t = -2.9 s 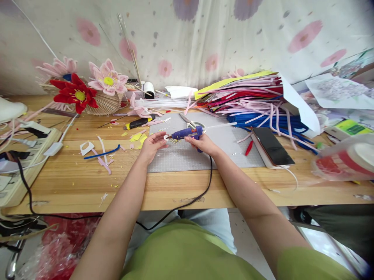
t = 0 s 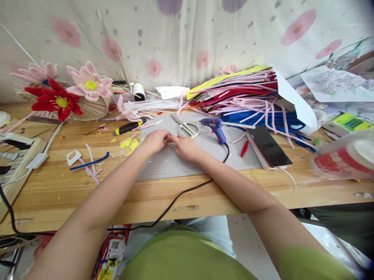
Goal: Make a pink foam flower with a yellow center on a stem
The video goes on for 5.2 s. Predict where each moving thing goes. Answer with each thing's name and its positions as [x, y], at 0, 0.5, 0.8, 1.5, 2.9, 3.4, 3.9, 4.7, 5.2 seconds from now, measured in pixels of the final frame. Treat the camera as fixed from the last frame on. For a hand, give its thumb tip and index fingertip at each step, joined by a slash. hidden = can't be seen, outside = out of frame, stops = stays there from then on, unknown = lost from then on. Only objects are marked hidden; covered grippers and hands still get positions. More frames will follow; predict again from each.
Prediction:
left hand: [166, 145]/[172, 141] [153, 135]/[161, 123] [157, 150]/[166, 135] [157, 150]/[162, 136] [159, 150]/[164, 137] [159, 151]/[165, 137] [159, 152]/[166, 139] [147, 140]/[150, 137] [164, 148]/[170, 137]
right hand: [176, 146]/[167, 142] [174, 144]/[169, 142] [173, 145]/[171, 143] [177, 144]/[171, 141] [174, 143]/[170, 141] [176, 143]/[170, 140] [177, 145]/[171, 142] [180, 142]/[173, 136] [183, 140]/[176, 133]

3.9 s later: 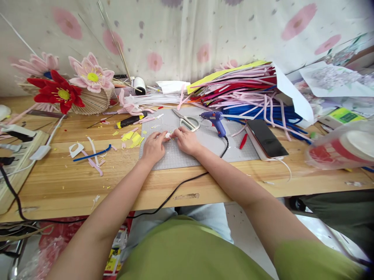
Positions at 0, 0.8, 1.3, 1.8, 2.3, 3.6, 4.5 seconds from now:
white-handled scissors: [186, 120] [186, 120] [186, 120] [186, 120] [186, 120] [182, 123] [178, 134]
yellow fringed flower center: [169, 136] [169, 137] [169, 137] [171, 132] [173, 134] [158, 129] [154, 130]
left hand: [160, 145]/[167, 132] [149, 133]/[151, 130] [165, 141]/[171, 130] [169, 133]/[164, 124] [173, 133]/[164, 126] [160, 133]/[161, 131] [158, 133]/[155, 129]
right hand: [178, 138]/[172, 136] [180, 135]/[174, 130] [184, 133]/[177, 126] [175, 132]/[178, 124] [175, 132]/[178, 125] [189, 129]/[189, 125] [176, 141]/[182, 137]

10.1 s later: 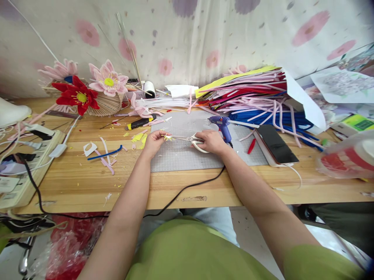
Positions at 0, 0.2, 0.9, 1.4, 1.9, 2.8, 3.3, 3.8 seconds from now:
white-handled scissors: [191, 139] [191, 139] [190, 140] [191, 139] [191, 140] [193, 130] [198, 133] [198, 133]
right hand: [192, 144]/[197, 141] [192, 145]/[197, 141] [191, 145]/[195, 141] [192, 144]/[196, 140] [192, 143]/[198, 141] [197, 135]/[198, 129] [172, 137]/[173, 131] [172, 138]/[174, 131]

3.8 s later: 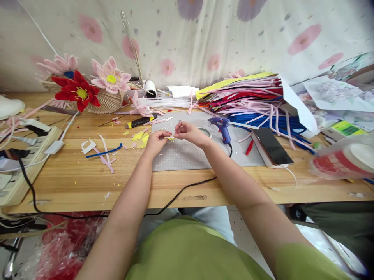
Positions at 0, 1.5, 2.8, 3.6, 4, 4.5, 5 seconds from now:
yellow fringed flower center: [171, 138] [177, 136] [179, 136] [200, 124] [195, 128] [194, 129] [183, 134]
small white round disc: hidden [177, 136] [179, 135] [200, 124] [195, 128] [194, 129] [183, 133]
left hand: [168, 139]/[170, 136] [177, 140]/[174, 130] [176, 133]/[171, 129] [178, 146]/[175, 131] [160, 134]/[161, 125] [146, 128]/[143, 115] [172, 130]/[173, 132]
right hand: [174, 137]/[176, 131] [180, 137]/[184, 125] [181, 137]/[185, 127] [201, 127]/[208, 120] [196, 129]/[203, 122] [195, 130]/[201, 123] [185, 133]/[192, 124]

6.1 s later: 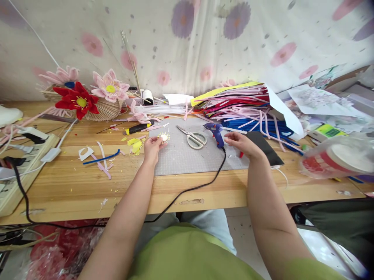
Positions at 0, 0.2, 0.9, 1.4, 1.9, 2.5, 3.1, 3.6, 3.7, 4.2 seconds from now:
blue hot glue gun: [215, 130] [214, 129] [188, 134] [185, 140] stops
right hand: [223, 139]/[223, 138] [208, 136]/[212, 135] [183, 138]/[184, 143] [180, 145]/[182, 142] stops

